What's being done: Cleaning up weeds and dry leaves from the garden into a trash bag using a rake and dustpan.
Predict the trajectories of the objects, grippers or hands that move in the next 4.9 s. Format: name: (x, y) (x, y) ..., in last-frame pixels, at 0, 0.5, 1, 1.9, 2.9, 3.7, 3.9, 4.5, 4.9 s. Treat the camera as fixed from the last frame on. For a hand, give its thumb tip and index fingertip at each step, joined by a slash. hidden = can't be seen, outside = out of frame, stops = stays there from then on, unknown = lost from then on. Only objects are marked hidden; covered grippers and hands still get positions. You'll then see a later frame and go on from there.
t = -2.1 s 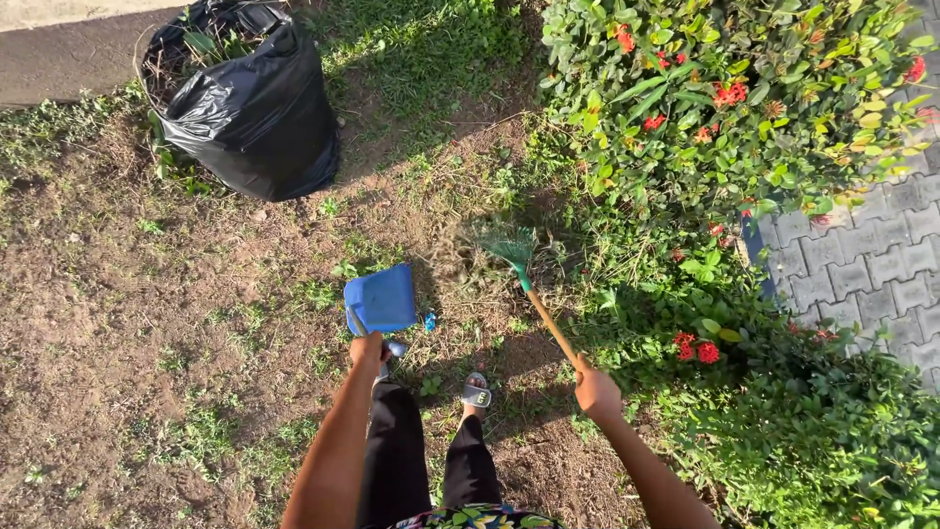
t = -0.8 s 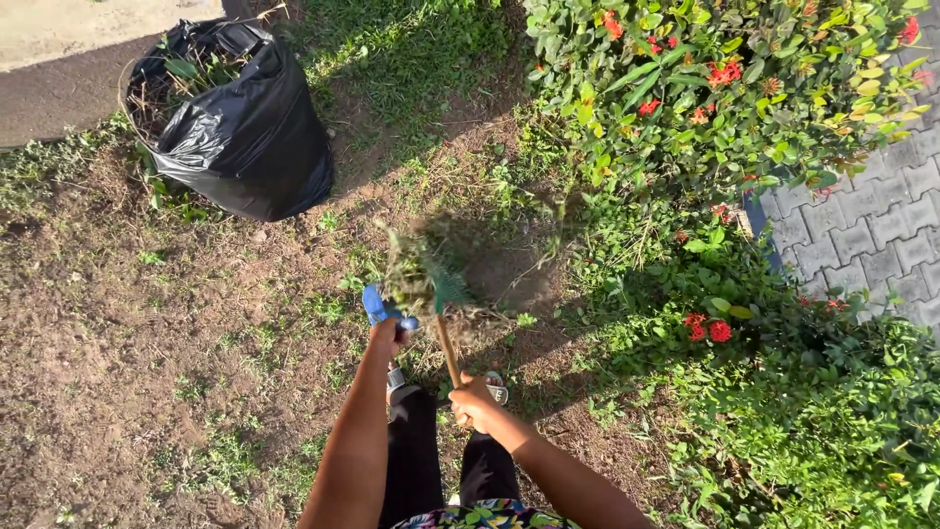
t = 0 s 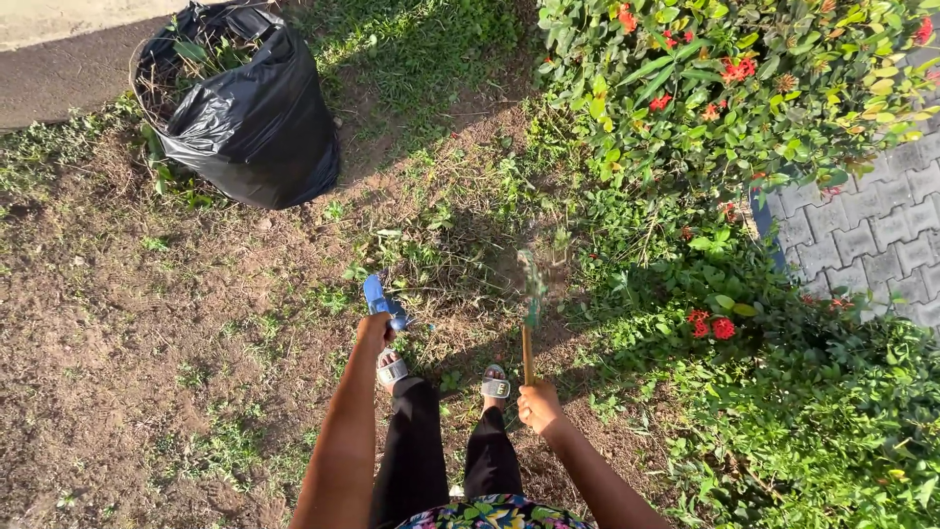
green rake with wooden handle: (529, 322) (435, 320) (441, 314) (458, 242) (433, 329) (460, 308) (463, 290) (471, 240) (436, 190)
blue long-handled dustpan: (376, 297) (376, 306) (374, 309) (389, 314) (386, 332) (402, 297) (403, 249) (393, 235) (356, 187)
pile of weeds and dry leaves: (436, 264) (418, 266) (405, 259) (422, 257) (398, 274) (411, 265) (415, 215) (407, 189) (355, 131)
left hand: (386, 335)/(387, 342) (367, 359)/(370, 366) (398, 330)/(402, 335) (410, 322)/(415, 325) (417, 356)/(416, 357) (442, 360)/(443, 377) (445, 320)/(445, 335) (446, 285)/(447, 287) (403, 246)/(400, 248)
right hand: (517, 389)/(522, 385) (435, 387)/(444, 387) (456, 397)/(460, 392) (483, 299)/(487, 287) (471, 417)/(474, 385) (518, 466)/(518, 424) unknown

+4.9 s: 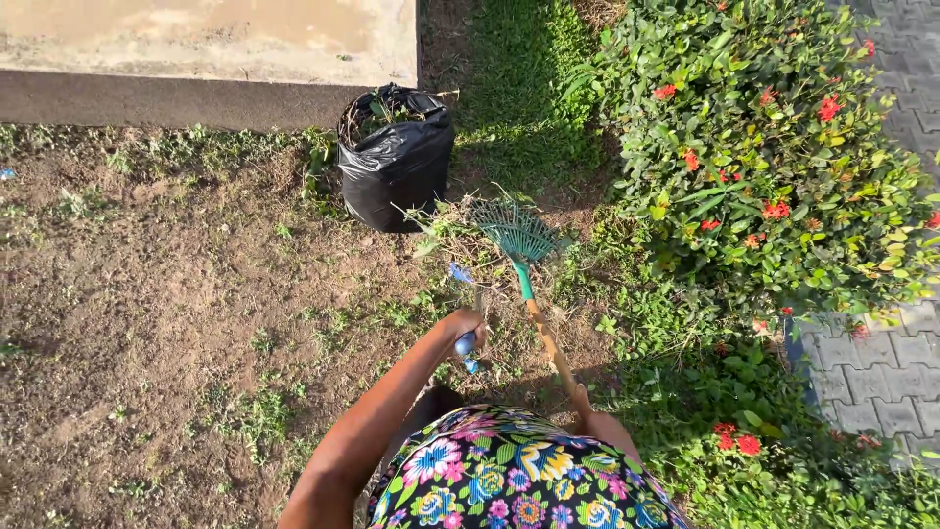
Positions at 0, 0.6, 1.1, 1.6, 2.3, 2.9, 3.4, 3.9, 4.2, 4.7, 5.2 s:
green rake with wooden handle: (527, 294) (518, 208) (482, 109) (421, 66) (366, 60) (381, 104) (368, 87) (375, 102) (373, 92) (378, 99) (369, 49)
blue long-handled dustpan: (463, 275) (452, 187) (414, 113) (348, 78) (297, 59) (316, 69) (309, 36) (332, 45) (337, 41) (342, 42) (344, 45)
pile of weeds and dry leaves: (474, 235) (468, 146) (427, 66) (366, 31) (322, 21) (346, 70) (333, 53) (344, 71) (346, 66) (353, 73) (353, 64)
left hand: (483, 332)/(480, 333) (466, 241)/(462, 240) (434, 161)/(430, 163) (377, 116)/(372, 118) (332, 118)/(334, 120) (351, 152)/(350, 153) (349, 125)/(321, 110) (362, 135)/(340, 122) (365, 139)/(340, 118) (361, 152)/(339, 129) (355, 152)/(339, 131)
right hand: (570, 430)/(577, 384) (559, 342)/(567, 299) (543, 235)/(545, 199) (493, 187)/(496, 167) (419, 168)/(421, 139) (420, 179)/(420, 179) (413, 159)/(413, 159) (423, 164)/(424, 163) (423, 152)/(418, 151) (416, 140)/(414, 146) (391, 65)/(391, 61)

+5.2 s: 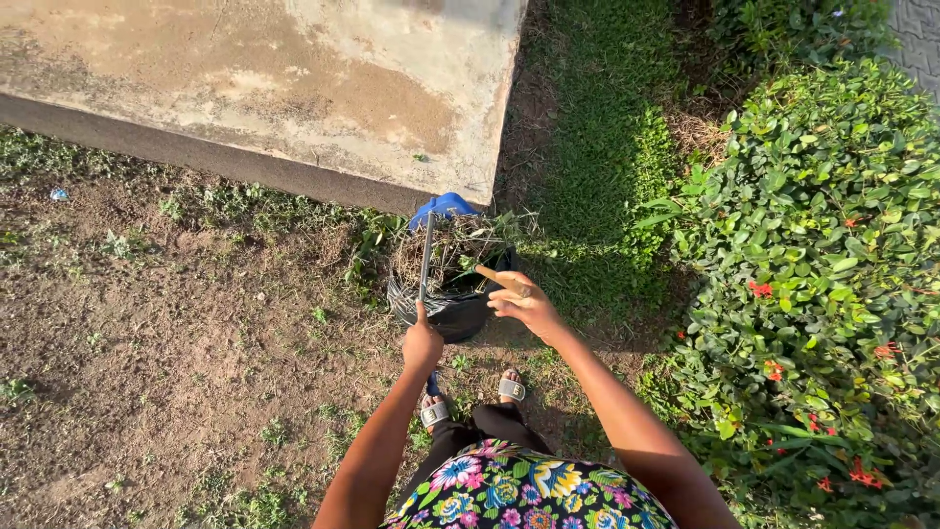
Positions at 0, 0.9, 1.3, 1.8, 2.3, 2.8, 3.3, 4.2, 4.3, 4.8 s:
green rake with wooden handle: (476, 269) (498, 250) (506, 245) (495, 251) (496, 255) (537, 242) (514, 277) (567, 192) (575, 176) (551, 149)
pile of weeds and dry leaves: (449, 254) (465, 263) (467, 264) (466, 267) (468, 273) (481, 269) (474, 273) (481, 261) stops
right hand: (500, 301)/(497, 279) (478, 180)/(481, 184) (494, 166)/(497, 176) (478, 195)/(493, 203) (498, 244)/(501, 243) (570, 286)/(598, 286) (586, 330)/(588, 334) (624, 275)/(613, 270) (653, 266)/(647, 258) (629, 170)/(627, 164)

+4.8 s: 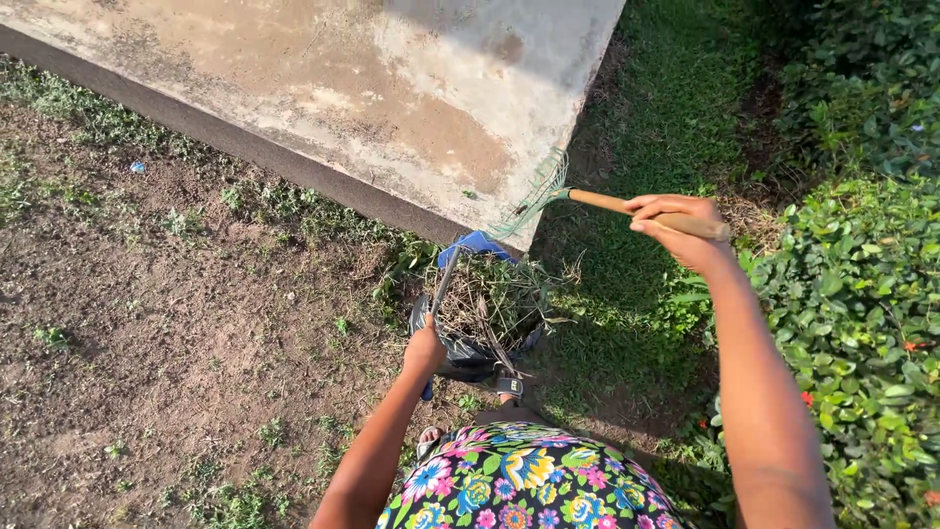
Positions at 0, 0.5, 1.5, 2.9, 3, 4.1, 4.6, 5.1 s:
green rake with wooden handle: (567, 194) (529, 155) (516, 192) (490, 183) stops
blue long-handled dustpan: (470, 247) (497, 239) (505, 236) (477, 239) (476, 239) (493, 235) (480, 261) (471, 280)
pile of weeds and dry leaves: (491, 298) (523, 287) (536, 278) (475, 282) (471, 281) (495, 275) (482, 300) (463, 294)
left hand: (432, 340)/(425, 313) (455, 345)/(448, 316) (459, 364)/(453, 328) (503, 344)/(487, 340) (504, 344)/(488, 340) (488, 390)/(473, 371) (471, 461)/(447, 442) (433, 292)/(428, 298)
right hand: (636, 226)/(635, 220) (557, 169)/(558, 170) (609, 225)/(585, 231) (482, 303)/(488, 307) (481, 300)/(486, 305) (530, 273)/(535, 273) (492, 298)/(512, 269) (487, 309)/(502, 294)

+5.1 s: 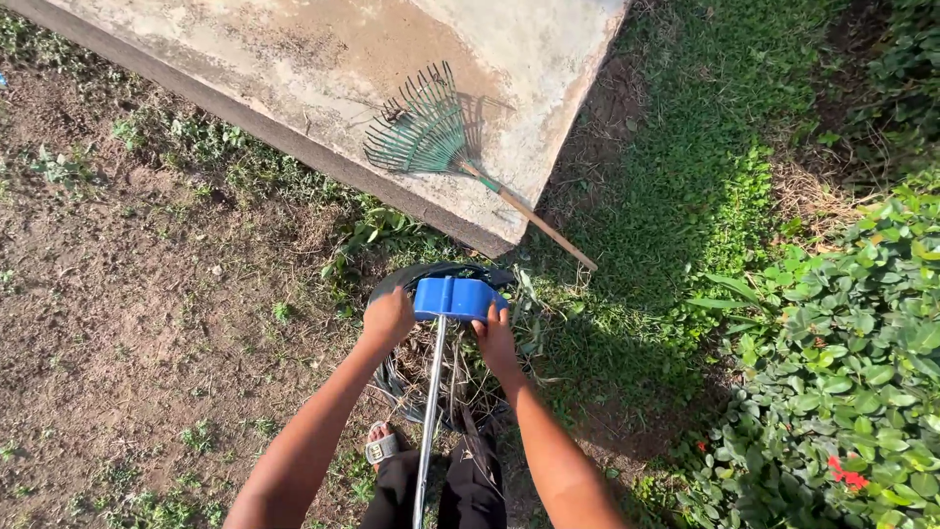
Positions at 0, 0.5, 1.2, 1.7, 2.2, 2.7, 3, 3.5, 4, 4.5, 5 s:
blue long-handled dustpan: (455, 298) (449, 267) (451, 254) (441, 250) (416, 250) stops
pile of weeds and dry leaves: (452, 360) (452, 360) (452, 360) (452, 360) (452, 360) (452, 360) (432, 339) (431, 355) (441, 336) (434, 337) (441, 331)
black trash bag: (444, 345) (432, 331) (426, 333) (426, 323) (414, 329) stops
left hand: (406, 303)/(400, 309) (457, 251)/(457, 241) (453, 264)/(458, 237) (463, 240)/(471, 237) (473, 247)/(468, 247) (476, 237)/(472, 236) (479, 239)/(477, 242) (481, 240)/(475, 239) (486, 242)/(477, 243) (482, 233)/(484, 244) (484, 236)/(486, 250)
right hand: (475, 319)/(497, 299) (454, 320)/(471, 296) (449, 326)/(465, 297) (444, 313)/(458, 285) (424, 320)/(431, 305) (492, 280)/(520, 280) (450, 293)/(474, 270) (461, 289)/(462, 277) (481, 281)/(519, 271) (464, 284)/(469, 267) (513, 246)/(511, 241)

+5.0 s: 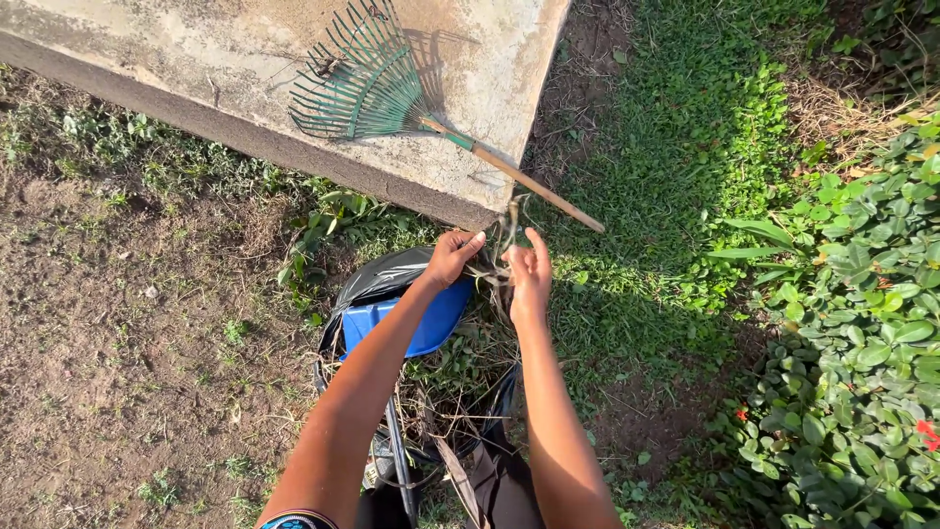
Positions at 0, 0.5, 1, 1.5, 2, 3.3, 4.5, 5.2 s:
blue long-handled dustpan: (399, 323) (399, 323) (399, 323) (423, 356) (438, 372) (458, 356) (466, 444) outside
black trash bag: (420, 360) (427, 358) (443, 343) (453, 346) (470, 327) (440, 296) (437, 305) (437, 305)
left hand: (483, 240)/(487, 254) (483, 237)/(475, 255) (431, 252)/(443, 246) (445, 253)/(448, 248) (372, 332)/(364, 337) (377, 375)/(383, 364) (408, 370)/(411, 364) (431, 523)/(431, 506)
right hand: (519, 250)/(516, 242) (489, 279)/(483, 264) (455, 361)/(468, 337) (424, 456)/(436, 441) (449, 449)/(465, 417) (569, 442)/(576, 453) (544, 400)/(561, 407) outside

